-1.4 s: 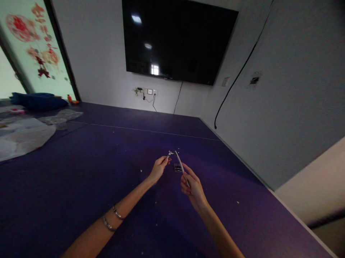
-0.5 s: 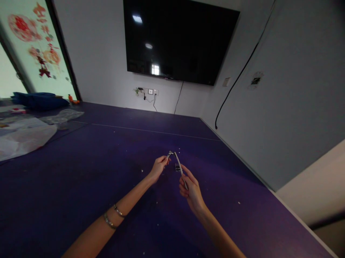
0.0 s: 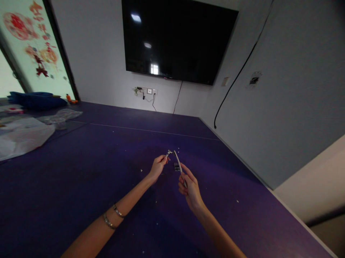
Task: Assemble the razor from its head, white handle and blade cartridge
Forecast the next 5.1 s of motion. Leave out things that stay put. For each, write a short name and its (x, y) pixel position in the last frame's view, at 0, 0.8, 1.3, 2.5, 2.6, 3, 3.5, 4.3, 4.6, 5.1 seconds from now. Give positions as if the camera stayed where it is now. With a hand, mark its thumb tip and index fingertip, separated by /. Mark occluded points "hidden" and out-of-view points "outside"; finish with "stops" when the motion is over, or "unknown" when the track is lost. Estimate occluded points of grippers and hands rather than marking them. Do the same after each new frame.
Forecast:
black and silver razor handle: (166, 157) (168, 160) (169, 164) (172, 167) (172, 167) (174, 169) (170, 167) (170, 162) (170, 163) (173, 165)
white toothbrush: (181, 168) (180, 169) (181, 167) (178, 168) (176, 170) (179, 173) (189, 165) (188, 159) (187, 164) (187, 166)
left hand: (168, 157)/(170, 161) (171, 160)/(172, 161) (173, 162)/(173, 160) (175, 165)/(175, 161) (176, 166)/(176, 162) (177, 168)/(178, 165) (173, 162)/(175, 162) (173, 163)/(173, 166) (174, 163)/(174, 166) (174, 164)/(176, 169)
right hand: (182, 173)/(180, 164) (180, 174)/(180, 166) (181, 173)/(180, 164) (178, 174)/(178, 166) (178, 174)/(178, 166) (179, 179)/(179, 170) (189, 168)/(189, 160) (189, 158)/(188, 165) (187, 164)/(187, 171) (186, 164)/(186, 171)

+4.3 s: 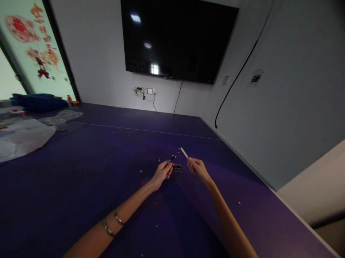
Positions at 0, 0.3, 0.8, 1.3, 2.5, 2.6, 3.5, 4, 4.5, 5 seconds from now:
white toothbrush: (188, 159) (187, 165) (187, 166) (186, 164) (174, 179) (176, 176) (176, 181) (177, 177) (186, 163) (182, 162)
right hand: (189, 158)/(188, 166) (187, 164)/(188, 172) (186, 164)/(186, 172) (185, 164)/(186, 171) (174, 174)/(172, 177) (175, 173)/(173, 176) (176, 174)/(174, 178) (176, 174)/(174, 178) (186, 160)/(183, 160) unknown

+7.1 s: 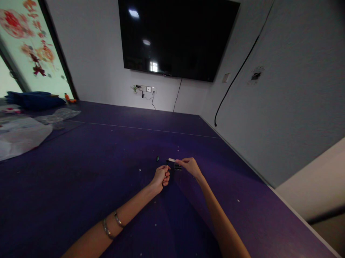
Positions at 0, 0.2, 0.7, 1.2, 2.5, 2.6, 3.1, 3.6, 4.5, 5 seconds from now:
black and silver razor handle: (168, 168) (167, 169) (169, 169) (170, 166) (167, 164) (167, 164) (167, 164) (164, 158) stops
white toothbrush: (180, 163) (179, 163) (180, 162) (187, 155) (182, 172) (184, 166) (185, 167) (189, 161) (171, 179) (171, 179)
left hand: (168, 166)/(170, 169) (168, 166)/(169, 168) (171, 166)/(171, 170) (173, 163)/(173, 168) (171, 161)/(173, 163) (171, 161)/(173, 163) (171, 161)/(173, 164) (166, 156)/(169, 156) stops
right hand: (177, 160)/(179, 166) (176, 160)/(179, 165) (176, 159)/(179, 165) (185, 153)/(185, 160) (183, 169)/(177, 163) (185, 167)/(180, 161) (186, 168)/(181, 162) (188, 163)/(185, 159) (172, 172)/(174, 176) (178, 165)/(180, 167)

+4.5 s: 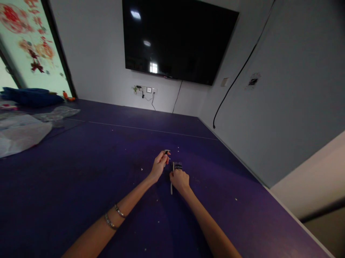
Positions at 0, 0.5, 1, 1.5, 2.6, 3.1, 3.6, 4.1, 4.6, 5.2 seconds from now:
black and silver razor handle: (166, 156) (166, 158) (167, 160) (167, 160) (167, 163) (171, 167) stops
dark blade cartridge: (178, 164) (178, 164) (178, 164) (178, 164) (181, 158) (180, 153) (176, 156) stops
left hand: (168, 155)/(170, 155) (168, 156)/(170, 157) (169, 157)/(171, 159) (169, 158)/(170, 159) (169, 159)/(171, 159) (174, 164)/(175, 163) (177, 168)/(174, 166) (178, 168)/(173, 166) (177, 169)/(174, 167) (178, 170)/(177, 168)
right hand: (173, 172)/(174, 176) (178, 165)/(180, 167) (180, 167)/(178, 165) (180, 166)/(178, 166) (183, 161)/(179, 159) (182, 158)/(178, 155) (181, 158)/(175, 157) (180, 159)/(174, 158) stops

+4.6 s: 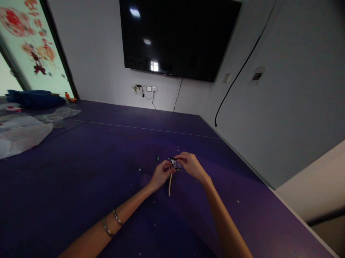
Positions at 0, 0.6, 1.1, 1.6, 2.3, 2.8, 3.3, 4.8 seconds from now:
black and silver razor handle: (171, 169) (172, 169) (172, 170) (173, 168) (162, 160) (163, 161) (168, 171) (165, 176)
dark blade cartridge: (172, 158) (173, 158) (173, 159) (173, 158) (164, 146) (167, 147) (172, 164) (166, 164)
left hand: (176, 170)/(172, 168) (177, 170)/(175, 168) (177, 170)/(174, 169) (178, 169)/(174, 168) (165, 153)/(167, 153) (164, 152)/(166, 153) (158, 154)/(160, 152) (157, 160)/(158, 156)
right hand: (179, 160)/(173, 159) (180, 160)/(173, 160) (180, 161)/(174, 161) (180, 159)/(174, 159) (175, 158)/(171, 159) (164, 163)/(163, 168) (168, 173)/(170, 177) (190, 168)/(188, 163)

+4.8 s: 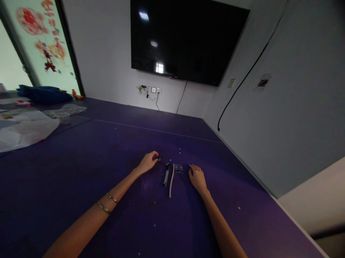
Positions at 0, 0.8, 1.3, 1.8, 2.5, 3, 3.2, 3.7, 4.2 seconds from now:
dark blade cartridge: (159, 159) (159, 158) (168, 152) (171, 157) (174, 160) (179, 161) (177, 166) stops
left hand: (159, 160)/(159, 157) (160, 163)/(162, 157) (166, 154)/(167, 151) (168, 158)/(171, 157) (170, 161)/(173, 161) (176, 162)/(177, 158) (176, 166)/(177, 165) (177, 173)/(177, 174) (178, 172)/(178, 174)
right hand: (191, 170)/(189, 165) (191, 170)/(189, 165) (190, 170)/(189, 166) (189, 165)/(186, 160) (178, 163)/(175, 161) (184, 163)/(181, 161) (181, 169)/(178, 167) (181, 172)/(175, 173) (179, 170)/(175, 166)

